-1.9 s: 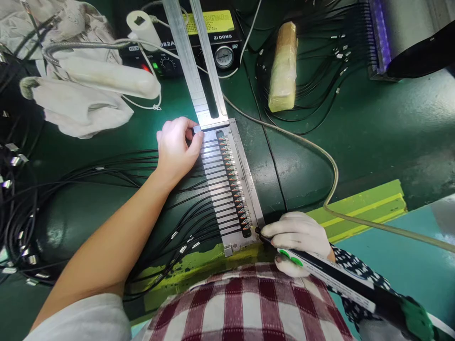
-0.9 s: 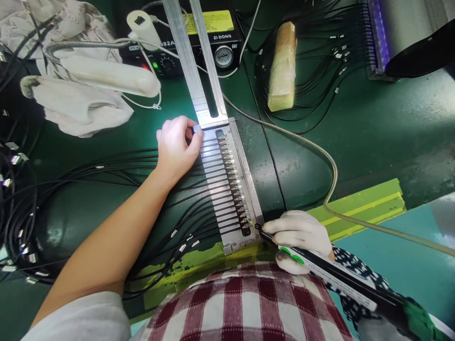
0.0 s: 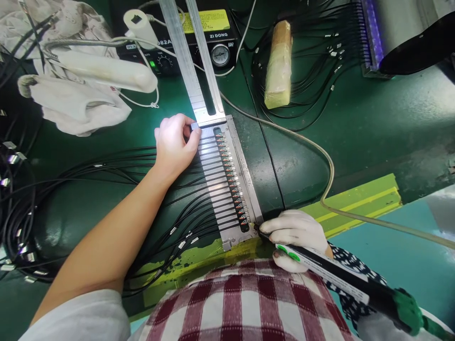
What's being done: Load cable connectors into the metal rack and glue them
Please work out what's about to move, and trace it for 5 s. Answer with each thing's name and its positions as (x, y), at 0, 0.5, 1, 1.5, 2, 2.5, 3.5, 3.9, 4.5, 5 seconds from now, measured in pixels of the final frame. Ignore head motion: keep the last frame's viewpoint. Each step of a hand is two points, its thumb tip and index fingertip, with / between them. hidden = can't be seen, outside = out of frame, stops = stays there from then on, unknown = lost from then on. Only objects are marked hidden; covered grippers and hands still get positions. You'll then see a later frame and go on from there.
glue syringe with green cap: (338, 275) (339, 275) (340, 277) (337, 275) (333, 270) hidden outside hidden (362, 144) (349, 46)
tape-wrapped cardboard sleeve: (279, 65) (279, 65) (279, 65) (279, 65) (279, 65) (279, 65) (232, 167) (241, 201) (258, 215) (281, 158)
left hand: (197, 131)/(195, 129) (197, 131)/(196, 130) (197, 131)/(196, 130) (197, 131)/(196, 130) (198, 131)/(196, 130) (198, 130)/(192, 124) (200, 196)/(197, 164) (196, 242)/(200, 203) (210, 288)/(212, 213) (250, 236)/(243, 181)
right hand: (275, 254)/(270, 244) (275, 257)/(271, 245) (276, 257)/(272, 247) (277, 256)/(272, 246) (275, 252)/(270, 243) (302, 240)/(293, 232) outside/(430, 138) (390, 157)/(323, 147) (388, 84)/(300, 108) (290, 137)/(274, 125)

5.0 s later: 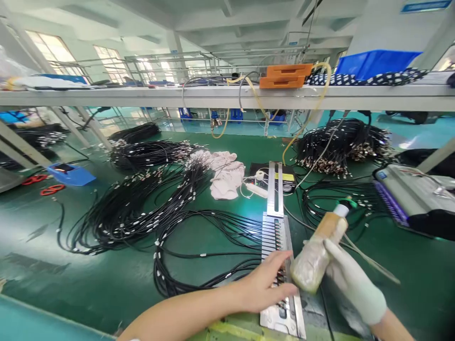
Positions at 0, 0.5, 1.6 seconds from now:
glue syringe with green cap: (341, 210) hidden (336, 192)
tape-wrapped cardboard sleeve: (318, 252) (337, 219) (337, 219)
left hand: (294, 295)/(293, 255) (260, 253)/(257, 230) (257, 284)/(254, 283)
right hand: (324, 239)/(315, 232) (302, 184)/(303, 180) outside/(282, 333)

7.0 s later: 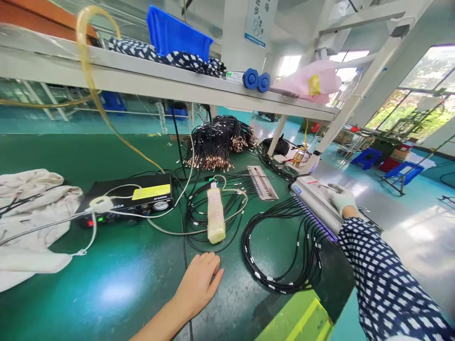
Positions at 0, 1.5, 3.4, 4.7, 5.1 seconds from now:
hinged slotted metal rack: (262, 183) (263, 202) (153, 337) outside outside
bundle of black cables: (200, 208) (200, 208) outside hidden hidden
left hand: (219, 267)/(214, 277) (210, 252)/(207, 231) unknown

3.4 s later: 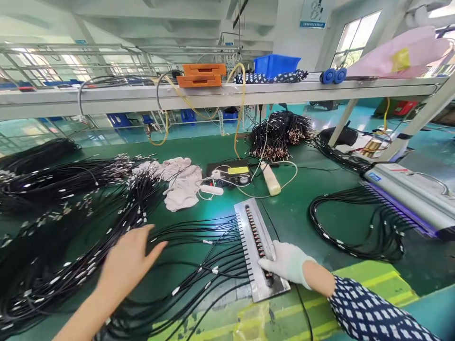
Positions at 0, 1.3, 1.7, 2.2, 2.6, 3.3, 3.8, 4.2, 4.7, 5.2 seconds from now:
hinged slotted metal rack: (259, 246) (250, 255) stops
bundle of black cables: (192, 265) (164, 242) (164, 242) (162, 279) (166, 268) (165, 264) (181, 255) (179, 261) (169, 267) (176, 265)

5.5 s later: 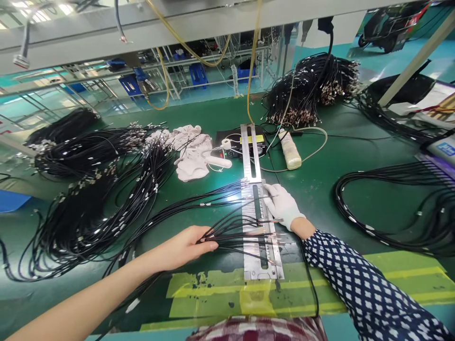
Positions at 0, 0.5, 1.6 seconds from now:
left hand: (215, 245)/(203, 252) (208, 240)/(195, 247) (215, 221)/(220, 217)

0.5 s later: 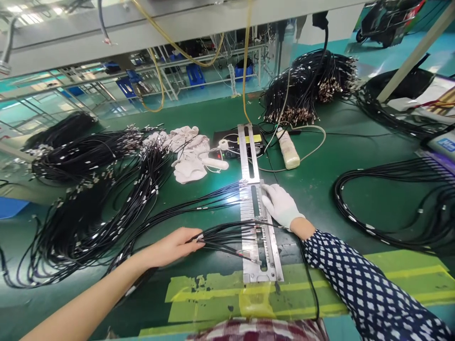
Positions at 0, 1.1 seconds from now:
left hand: (207, 243)/(193, 251) (214, 224)/(219, 220)

